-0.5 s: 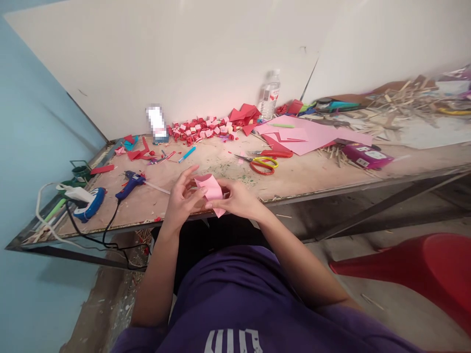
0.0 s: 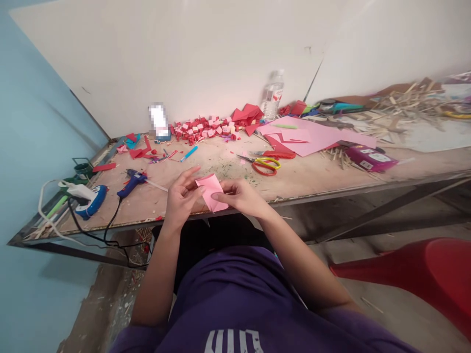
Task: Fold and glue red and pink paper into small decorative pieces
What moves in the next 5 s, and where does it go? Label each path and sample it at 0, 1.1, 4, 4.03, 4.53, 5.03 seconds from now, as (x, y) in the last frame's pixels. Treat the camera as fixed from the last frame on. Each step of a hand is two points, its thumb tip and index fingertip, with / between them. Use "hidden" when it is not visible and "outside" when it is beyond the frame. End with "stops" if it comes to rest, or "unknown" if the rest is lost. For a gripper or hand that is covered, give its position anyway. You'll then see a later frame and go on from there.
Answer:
small folded pink paper: (212, 193) (215, 194) (220, 196) (221, 195) (218, 199) (218, 201)
left hand: (208, 186)/(201, 168) (208, 184)/(210, 191) (193, 181)/(193, 194) (193, 181)/(193, 194) (212, 182)/(215, 189) (214, 184)/(216, 191)
right hand: (211, 197)/(219, 203) (212, 192)/(221, 203) (218, 190)/(223, 202) (219, 190)/(223, 201) (215, 192)/(216, 200) (219, 183)/(225, 197)

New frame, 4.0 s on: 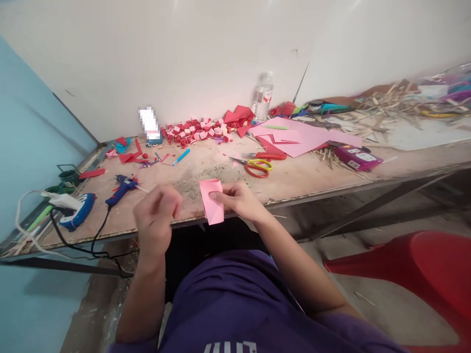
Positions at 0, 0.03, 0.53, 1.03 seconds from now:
left hand: (181, 189)/(183, 201) (181, 189)/(183, 201) (203, 188)/(207, 194) (205, 189)/(208, 196)

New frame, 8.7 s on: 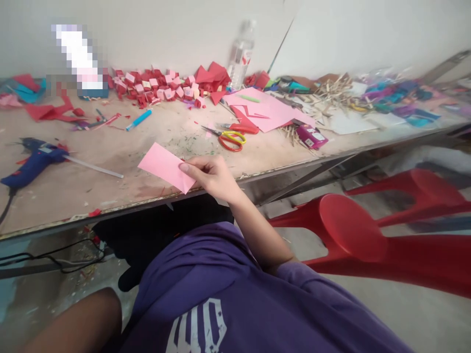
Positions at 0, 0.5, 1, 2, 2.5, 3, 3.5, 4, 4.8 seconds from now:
small folded pink paper: (167, 168) (169, 170) (173, 162) (165, 152) (172, 157) (172, 156) (179, 160) (174, 168) (179, 166)
right hand: (178, 165)/(184, 180) (178, 168)/(182, 180) (183, 159)/(188, 174) (177, 163)/(182, 173) (179, 164)/(176, 144) (181, 170)/(171, 141) (182, 160)/(181, 159) (194, 165)/(175, 155) (175, 167)/(183, 178)

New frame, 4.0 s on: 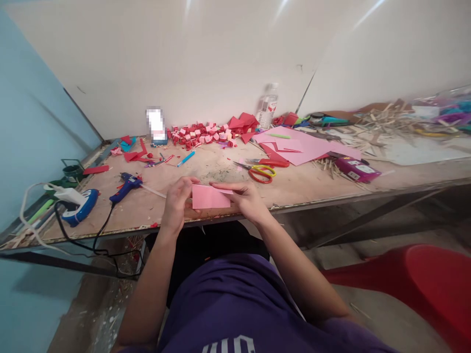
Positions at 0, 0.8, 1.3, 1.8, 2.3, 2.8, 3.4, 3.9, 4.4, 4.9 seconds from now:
small folded pink paper: (210, 197) (214, 196) (216, 198) (216, 198) (212, 196) (219, 208) (219, 209) (218, 212) (216, 205) (218, 218)
left hand: (193, 180)/(198, 183) (211, 192)/(201, 175) (208, 190)/(207, 201) (207, 188)/(206, 202) (202, 183)/(201, 199) (212, 193)/(207, 207) (212, 193)/(210, 205) (213, 195)/(211, 204) (209, 192)/(207, 202) (215, 197)/(214, 202)
right hand: (226, 195)/(212, 187) (211, 196)/(217, 206) (211, 199)/(216, 202) (211, 199)/(214, 202) (211, 199)/(216, 206) (213, 195)/(214, 206) (213, 196)/(214, 207) (216, 191)/(229, 207) (215, 196)/(228, 210) (210, 204)/(230, 213)

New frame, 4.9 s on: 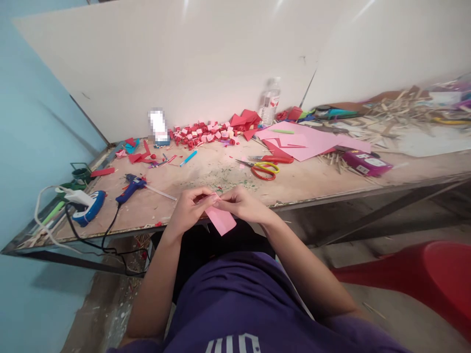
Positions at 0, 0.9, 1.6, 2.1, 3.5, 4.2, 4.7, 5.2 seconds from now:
small folded pink paper: (220, 217) (197, 191) (212, 187) (217, 187) (201, 180) (210, 188) stops
left hand: (217, 195)/(216, 200) (181, 178)/(182, 185) (217, 196)/(211, 177) (204, 183)/(209, 183) (198, 182)/(196, 177) (213, 194)/(212, 189) (215, 193)/(212, 192) (212, 193)/(208, 196)
right hand: (211, 203)/(232, 211) (218, 188)/(220, 197) (218, 190)/(218, 190) (223, 183)/(222, 181) (223, 195)/(213, 183) (215, 195)/(216, 196) stops

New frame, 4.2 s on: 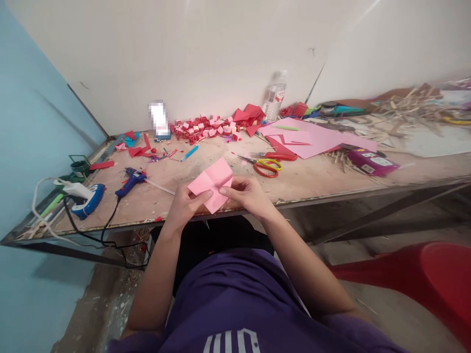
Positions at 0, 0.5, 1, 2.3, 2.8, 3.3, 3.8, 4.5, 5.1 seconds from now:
small folded pink paper: (212, 183) (212, 185) (209, 186) (208, 186) (209, 188) (205, 185) (204, 184) (201, 183) (213, 184)
left hand: (215, 190)/(214, 185) (217, 189)/(214, 188) (214, 189)/(209, 192) (213, 191)/(208, 189) (215, 195)/(209, 191) (212, 189)/(206, 184) (215, 191)/(209, 185) (208, 185)/(204, 183) (213, 189)/(209, 193)
right hand: (217, 191)/(217, 192) (215, 194)/(216, 193) (217, 192)/(215, 194) (217, 188)/(219, 196) (223, 181)/(225, 196) (216, 192)/(217, 200) (216, 190)/(217, 200) (212, 199)/(216, 207) (216, 190)/(223, 198)

